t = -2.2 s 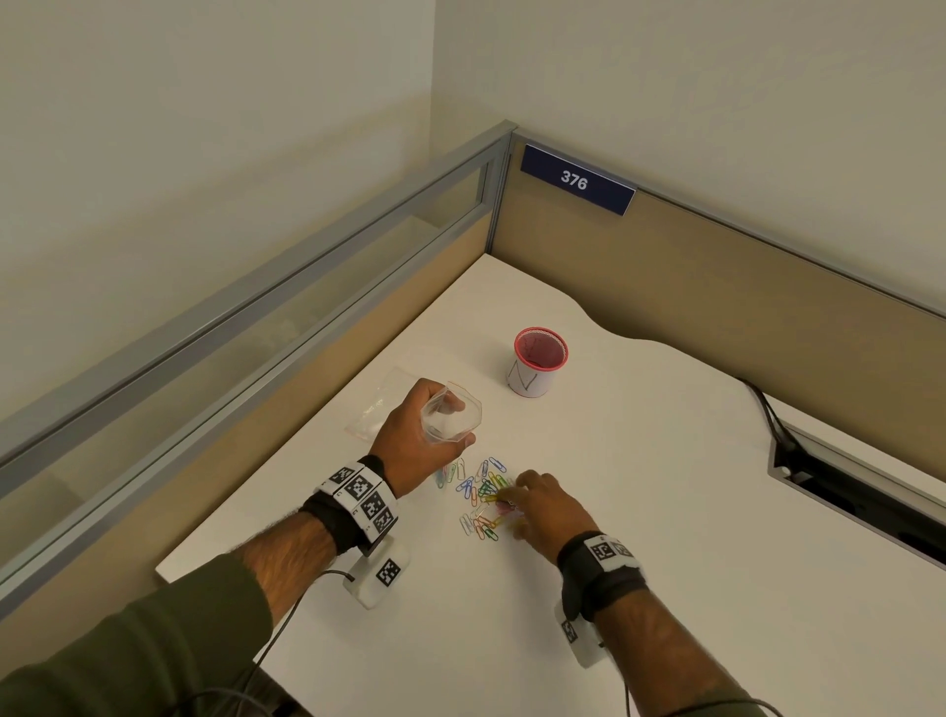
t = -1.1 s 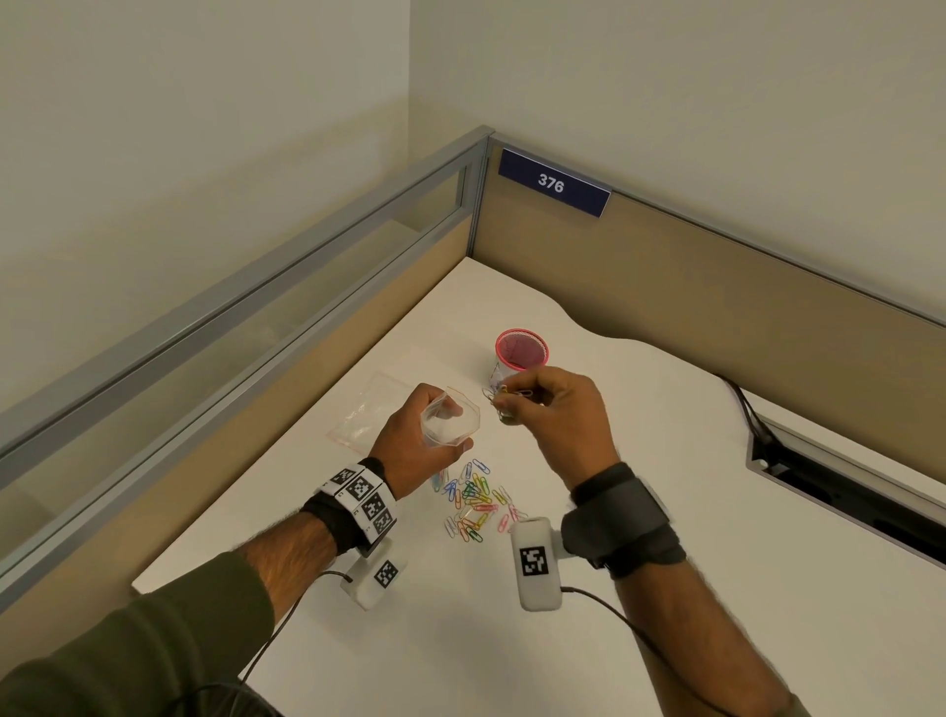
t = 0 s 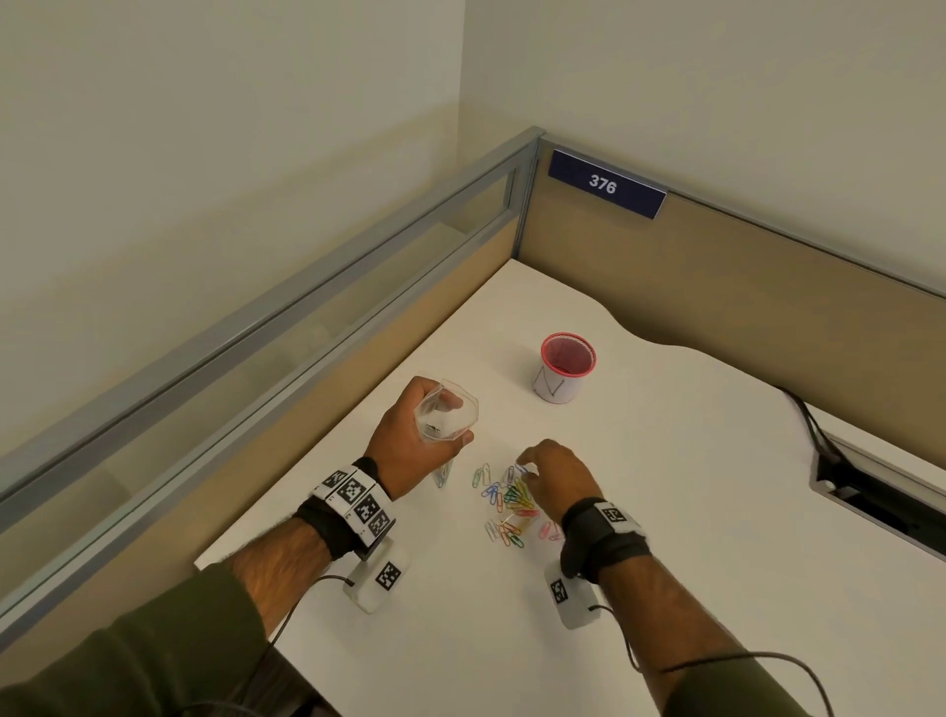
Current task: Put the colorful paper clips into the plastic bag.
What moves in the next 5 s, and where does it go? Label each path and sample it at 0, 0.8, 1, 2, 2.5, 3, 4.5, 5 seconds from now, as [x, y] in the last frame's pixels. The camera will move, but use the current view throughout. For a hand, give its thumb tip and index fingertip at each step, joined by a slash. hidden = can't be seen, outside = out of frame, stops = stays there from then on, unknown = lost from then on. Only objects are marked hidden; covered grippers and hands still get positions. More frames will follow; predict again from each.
small clear plastic zip bag: [445, 430] [462, 433] [465, 429] [464, 430] [476, 433] [472, 433] [464, 434] [460, 432]
bunch of colorful paper clips: [510, 503] [524, 470] [540, 497] [522, 510] [523, 507] [530, 512] [532, 513] [520, 506]
left hand: [468, 435]/[449, 405] [486, 438]/[466, 404] [488, 435]/[468, 402] [487, 433]/[469, 400] [497, 437]/[479, 405] [493, 438]/[476, 405] [485, 439]/[467, 407] [481, 437]/[465, 404]
right hand: [523, 476]/[515, 464] [499, 528]/[487, 508] [489, 531]/[482, 527] [551, 499]/[541, 497] [536, 518]/[542, 497] [557, 486]/[553, 483] [559, 518]/[562, 509] [534, 516]/[534, 485]

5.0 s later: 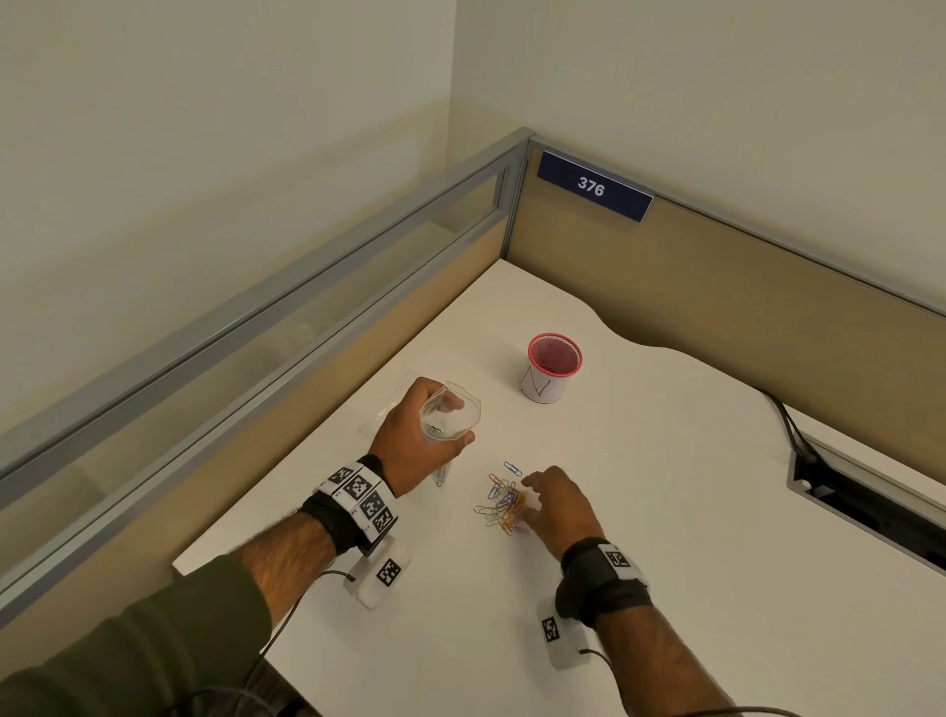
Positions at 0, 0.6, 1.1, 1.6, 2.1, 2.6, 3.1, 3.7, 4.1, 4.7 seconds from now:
small clear plastic zip bag: [446, 430] [452, 431] [462, 434] [466, 435] [464, 432] [439, 420] [445, 419] [445, 423] [447, 423] [452, 426]
bunch of colorful paper clips: [506, 504] [503, 510] [508, 507] [508, 507] [508, 507] [495, 512] [500, 517] [507, 524] [494, 517] [515, 514]
left hand: [467, 435]/[451, 403] [473, 437]/[456, 404] [482, 439]/[465, 407] [494, 443]/[476, 404] [486, 440]/[469, 404] [462, 425]/[444, 394] [468, 426]/[450, 394] [468, 429]/[450, 396] stops
right hand: [519, 514]/[520, 483] [519, 499]/[518, 498] [551, 453]/[547, 449] [483, 410]/[480, 404] [536, 399]/[523, 393] [508, 495]/[489, 480] [485, 517]/[482, 519] [518, 526]/[510, 505] [512, 515]/[509, 514] [540, 471]/[543, 471]

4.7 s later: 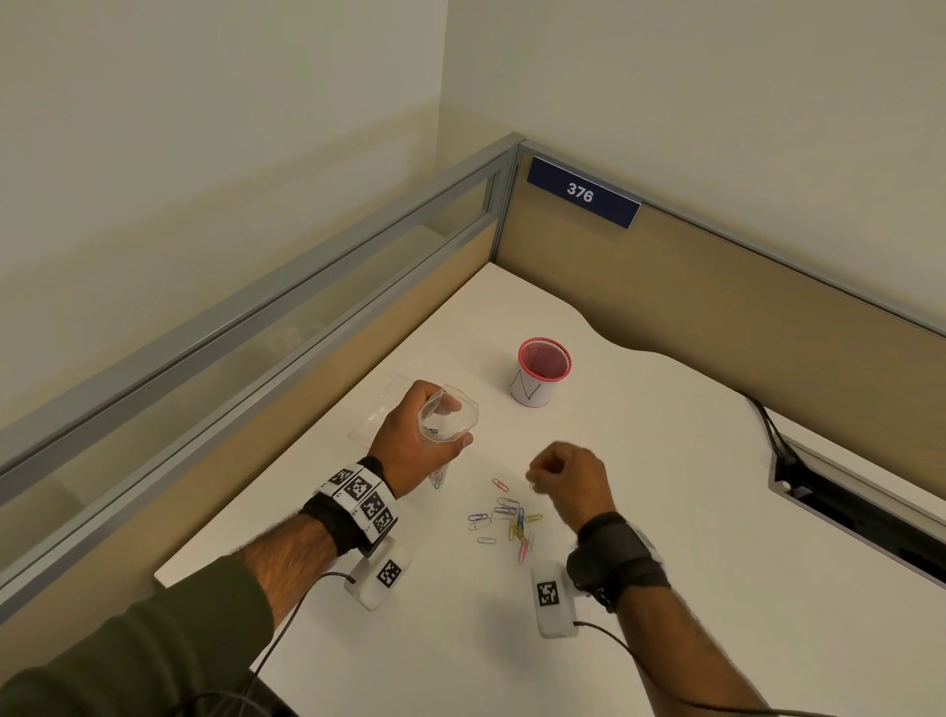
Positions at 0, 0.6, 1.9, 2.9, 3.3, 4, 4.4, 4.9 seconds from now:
small clear plastic zip bag: [445, 432] [462, 435] [440, 438] [444, 432] [447, 432] [458, 437] [465, 438] [447, 435]
bunch of colorful paper clips: [510, 522] [510, 522] [507, 533] [481, 526] stops
left hand: [466, 437]/[448, 406] [485, 443]/[469, 408] [462, 444]/[444, 411] [466, 440]/[449, 404] [469, 439]/[450, 404] [479, 443]/[462, 410] [494, 445]/[475, 408] [471, 440]/[453, 407]
right hand: [532, 475]/[534, 475] [501, 392]/[496, 388] [527, 550]/[509, 509] [497, 524]/[495, 519] [512, 505]/[507, 507] [519, 409]/[522, 402] [480, 414]/[474, 409] [469, 507]/[462, 495]

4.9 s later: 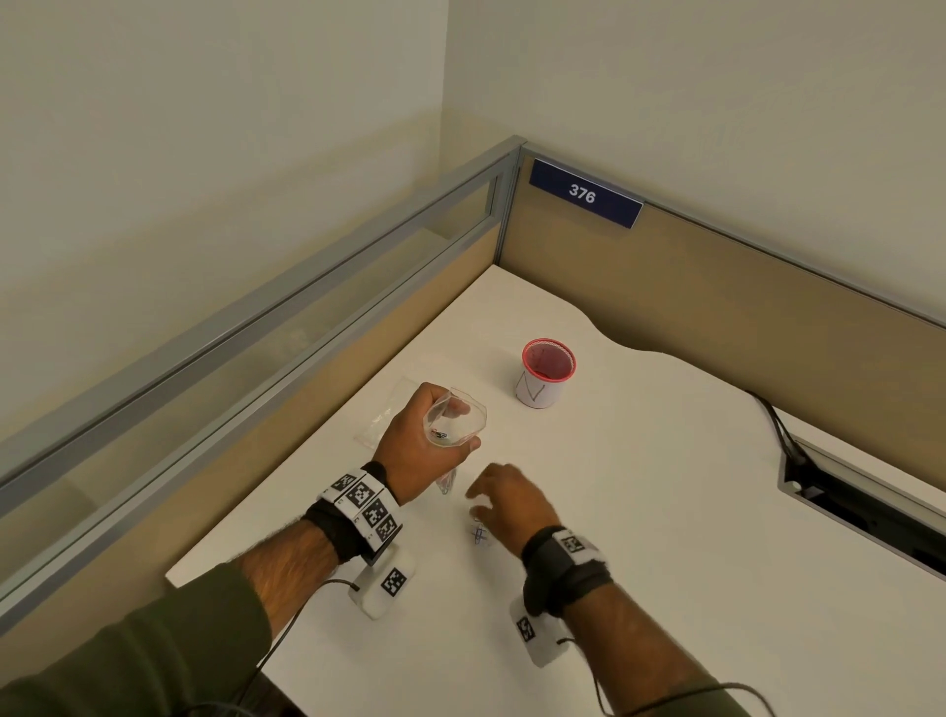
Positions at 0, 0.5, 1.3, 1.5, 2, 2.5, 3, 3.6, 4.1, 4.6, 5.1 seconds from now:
bunch of colorful paper clips: [479, 534] [516, 532] [513, 543] [498, 532] [486, 521] [477, 522] [482, 511] [507, 524] [507, 524] [478, 514] [477, 514]
right hand: [474, 509]/[467, 497] [522, 506]/[511, 502] [525, 549]/[535, 539] [515, 524]/[513, 522] [499, 525]/[501, 521] [486, 523]/[488, 514] [505, 508]/[503, 504] [500, 411]/[501, 412] [524, 464]/[526, 461] [497, 513]/[501, 505] [495, 526]/[502, 509]

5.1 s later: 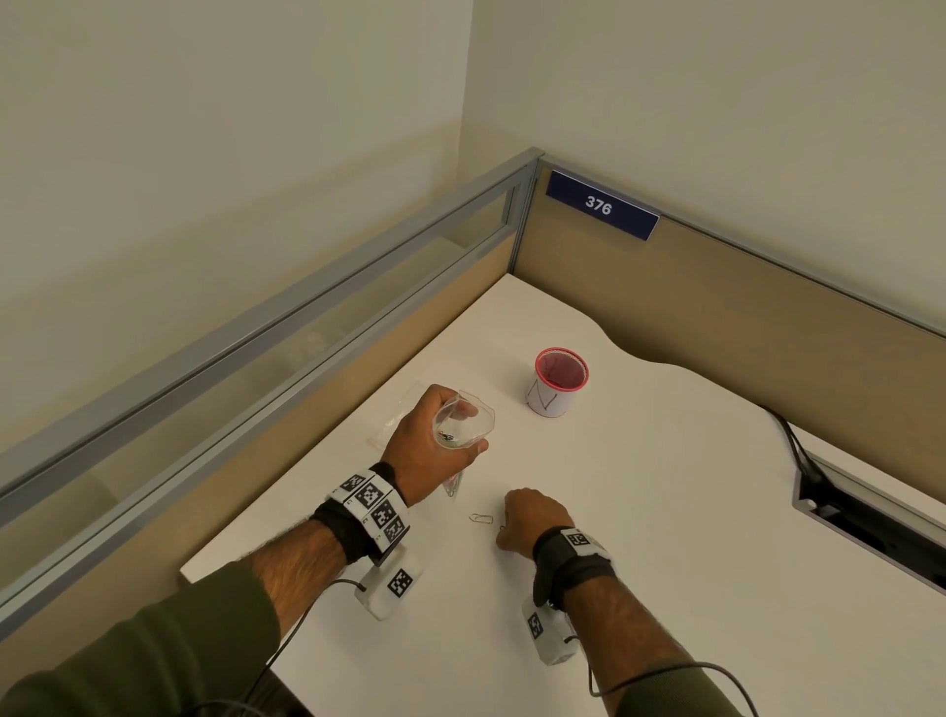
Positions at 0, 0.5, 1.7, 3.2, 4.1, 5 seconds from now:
bunch of colorful paper clips: [486, 520] [512, 537] [511, 528] [506, 527] hidden [519, 512]
right hand: [504, 533]/[511, 517] [519, 486]/[508, 470] [523, 524]/[523, 524] [520, 410]/[516, 408] [497, 534]/[499, 518] [533, 507]/[527, 498]

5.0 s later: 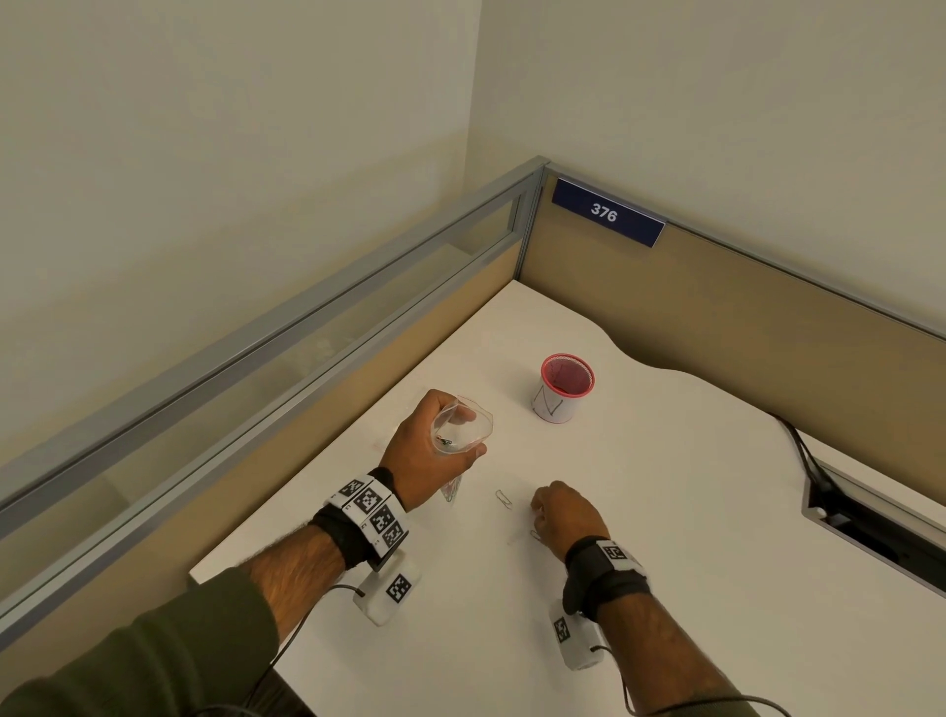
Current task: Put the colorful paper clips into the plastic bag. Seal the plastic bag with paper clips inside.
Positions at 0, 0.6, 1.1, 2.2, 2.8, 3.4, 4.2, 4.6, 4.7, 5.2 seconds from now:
small clear plastic zip bag: [458, 444] [458, 443] [463, 445] [467, 445] [471, 448] [488, 453] [502, 475] [493, 449] [493, 448] [468, 412]
bunch of colorful paper clips: [525, 517] [504, 508] [506, 523] [467, 491] [471, 492] [494, 501] [506, 532] [480, 495] [480, 493] [440, 435]
left hand: [481, 447]/[464, 415] [480, 448]/[463, 413] [485, 450]/[468, 415] [497, 451]/[479, 415] [496, 455]/[482, 414] [514, 458]/[492, 397] [491, 438]/[496, 433] [475, 414]/[477, 419] [472, 408]/[474, 413] [450, 377]/[453, 382]
right hand: [539, 512]/[533, 503] [518, 497]/[507, 484] [499, 531]/[511, 513] [481, 407]/[482, 408] [478, 442]/[479, 418] [514, 444]/[506, 444] [544, 461]/[534, 460] [530, 459]/[545, 453] [539, 439]/[547, 437] [526, 410]/[521, 407]

